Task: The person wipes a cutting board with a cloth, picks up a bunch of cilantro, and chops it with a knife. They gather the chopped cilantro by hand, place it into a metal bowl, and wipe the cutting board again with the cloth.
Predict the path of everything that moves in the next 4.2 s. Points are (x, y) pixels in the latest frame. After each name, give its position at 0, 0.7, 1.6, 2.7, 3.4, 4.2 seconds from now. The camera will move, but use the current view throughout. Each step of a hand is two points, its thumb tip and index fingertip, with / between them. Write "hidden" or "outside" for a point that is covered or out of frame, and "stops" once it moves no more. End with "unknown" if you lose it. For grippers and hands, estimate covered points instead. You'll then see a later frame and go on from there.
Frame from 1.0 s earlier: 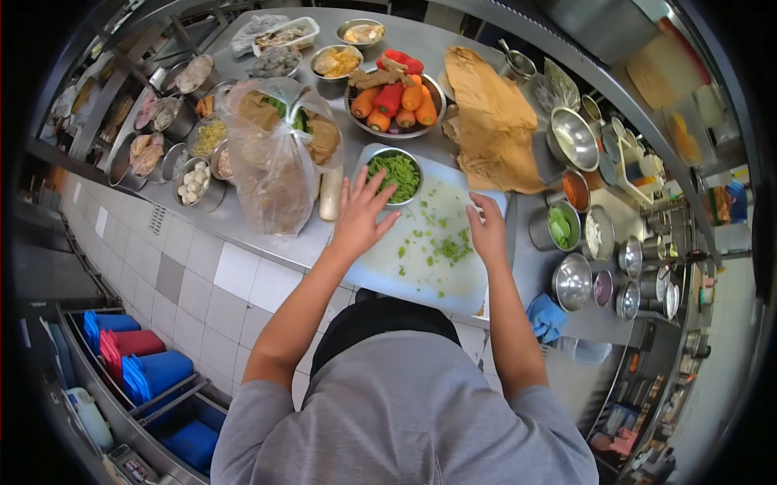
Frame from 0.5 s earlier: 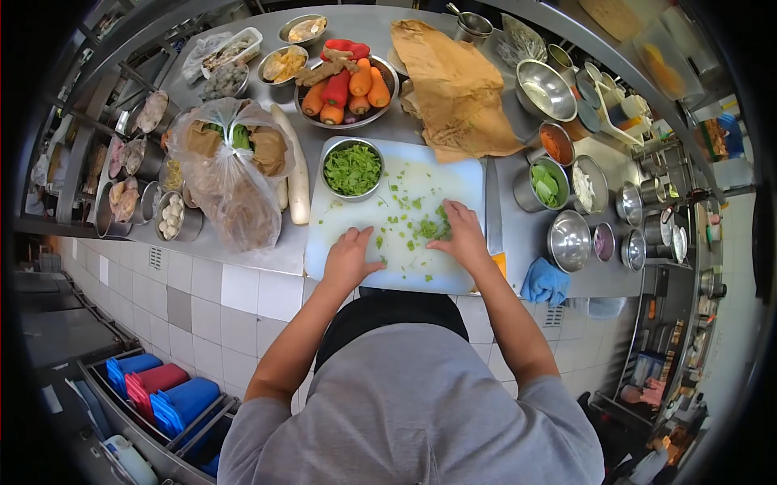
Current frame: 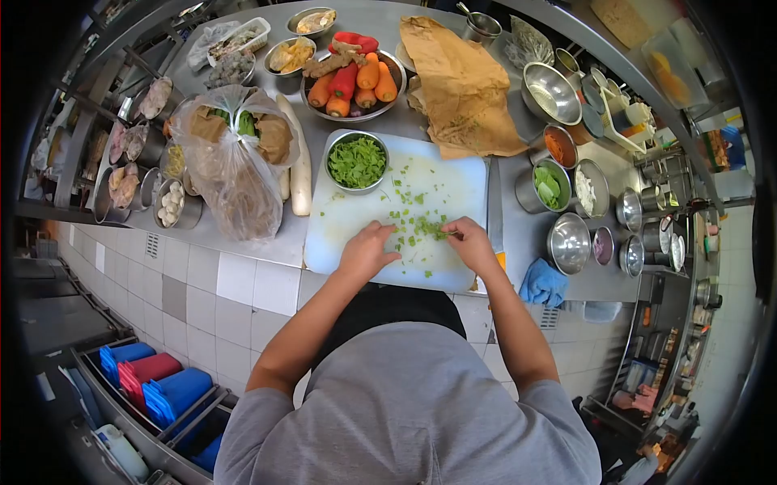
metal bowl of chopped cilantro: (357, 161) (357, 161) (467, 226) (642, 318) (701, 217) (668, 178)
handful of chopped cilantro: (430, 228) (356, 162) hidden hidden hidden hidden
left hand: (397, 248)/(396, 232) (341, 180)/(341, 162) (471, 259)/(473, 243) (603, 321)/(600, 318) (613, 279)/(608, 282) (566, 340)/(563, 342)
right hand: (447, 239)/(443, 230) (378, 162)/(375, 152) (490, 241)/(492, 254) (648, 332)/(644, 336) (702, 227)/(699, 228) (669, 188)/(667, 190)

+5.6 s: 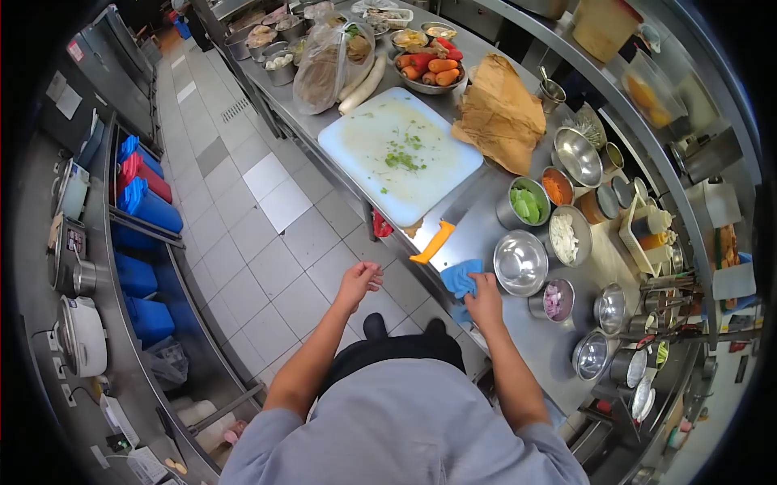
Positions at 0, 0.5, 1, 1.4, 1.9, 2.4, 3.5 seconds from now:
blue cloth: (461, 280) (447, 152) (373, 191) (424, 121) (347, 172) (405, 108) (393, 253)
leftover cilantro scraps: (402, 158) (402, 158) (373, 161) (352, 208) (342, 198) (333, 188) (332, 223)
left hand: (373, 265)/(377, 268) (357, 206)/(370, 213) (360, 189)/(374, 199) (358, 188)/(361, 196) (352, 174)/(357, 181) (339, 172)/(341, 177) (343, 214)/(342, 219)
right hand: (471, 295)/(474, 274) (448, 156)/(458, 141) (368, 189)/(368, 173) (423, 112)/(426, 100) (343, 165)/(347, 151) (392, 106)/(395, 96) (398, 244)/(411, 228)

